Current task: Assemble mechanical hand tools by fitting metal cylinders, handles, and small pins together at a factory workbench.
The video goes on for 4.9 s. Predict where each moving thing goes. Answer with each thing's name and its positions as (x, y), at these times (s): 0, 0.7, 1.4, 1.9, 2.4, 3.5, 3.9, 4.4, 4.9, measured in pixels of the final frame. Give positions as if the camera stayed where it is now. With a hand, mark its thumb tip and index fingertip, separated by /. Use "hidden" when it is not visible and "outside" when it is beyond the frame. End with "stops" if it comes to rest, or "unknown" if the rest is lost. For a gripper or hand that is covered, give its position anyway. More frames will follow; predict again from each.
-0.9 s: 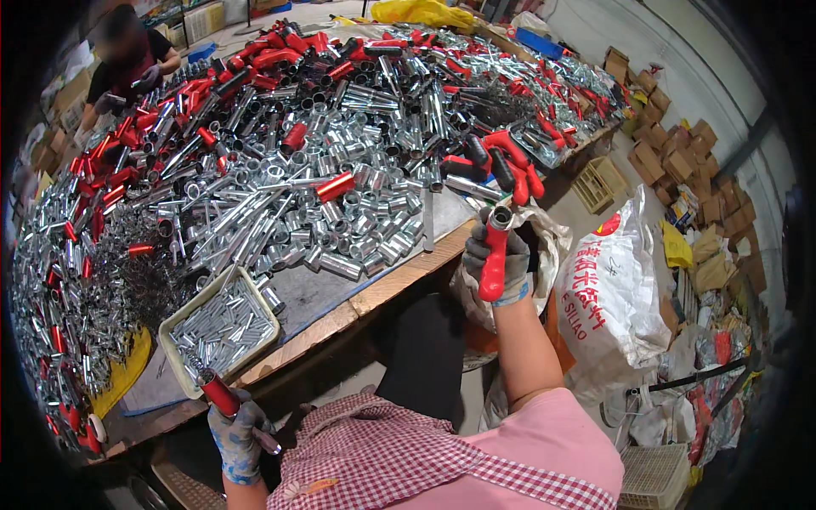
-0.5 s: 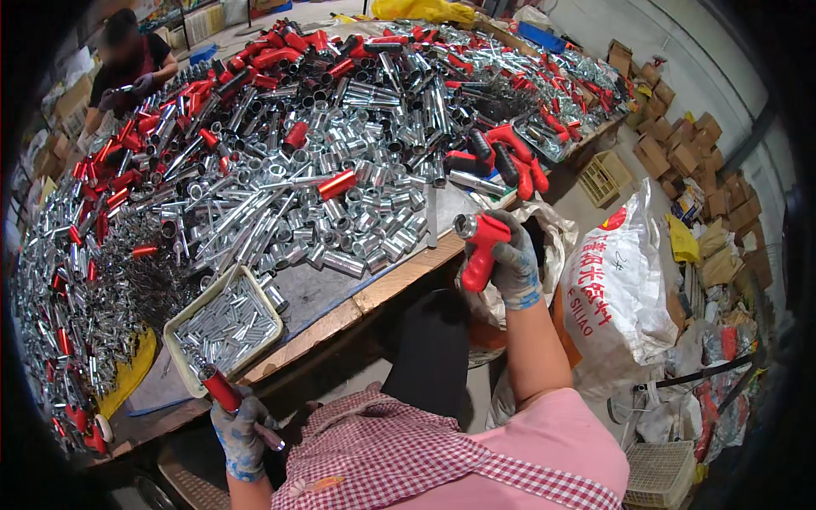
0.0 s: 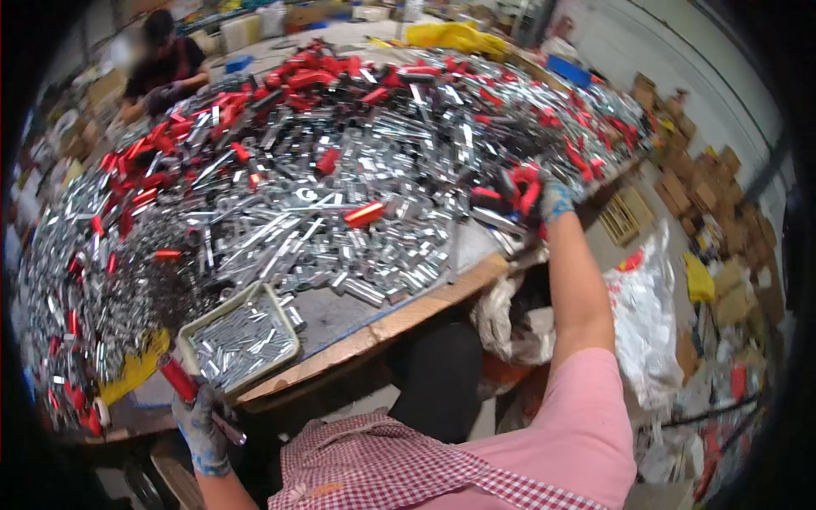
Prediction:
red metal cylinder with spring and rod: (180, 380) (177, 382) (178, 395) (176, 389) (174, 382) (189, 399) (187, 390) (176, 382) (170, 374)
red and black pistol-grip handle: hidden hidden (244, 96) (253, 116) (195, 160) (189, 229) stops
red pistol-grip handle: hidden hidden hidden hidden hidden hidden (187, 145) (197, 133) (230, 253)
left hand: (199, 389)/(196, 388) (199, 390)/(201, 392) (194, 400)/(195, 393) (194, 396)/(196, 401) (194, 392)/(197, 395) (199, 405)/(201, 405) (203, 396)/(204, 399) (196, 390)/(199, 393) (191, 381)/(193, 385)
right hand: (523, 165)/(524, 164) (428, 121)/(441, 105) (245, 110)/(274, 95) (273, 115)/(274, 104) (248, 145)/(225, 138) (158, 162)/(153, 146) (191, 149)/(190, 133) (203, 170)/(217, 136) (214, 252)/(210, 224)

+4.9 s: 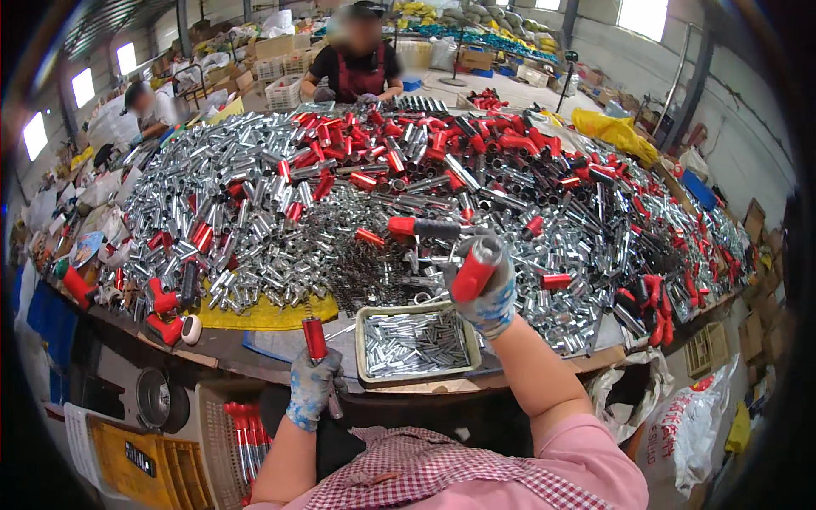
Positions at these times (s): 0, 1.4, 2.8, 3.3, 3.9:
red metal cylinder with spring and rod: (315, 339) (330, 344) (425, 445) (418, 429) (412, 409)
red pistol-grip handle: (474, 270) (462, 334) (486, 438) (475, 429) (475, 422)
left hand: (338, 355)/(334, 359) (353, 361)/(343, 358) (414, 472)/(411, 453) (408, 454)/(405, 436) (383, 416)/(377, 402)
right hand: (452, 262)/(471, 240) (475, 341)/(439, 312) (488, 458)/(465, 435) (478, 439)/(448, 427) (466, 429)/(445, 413)

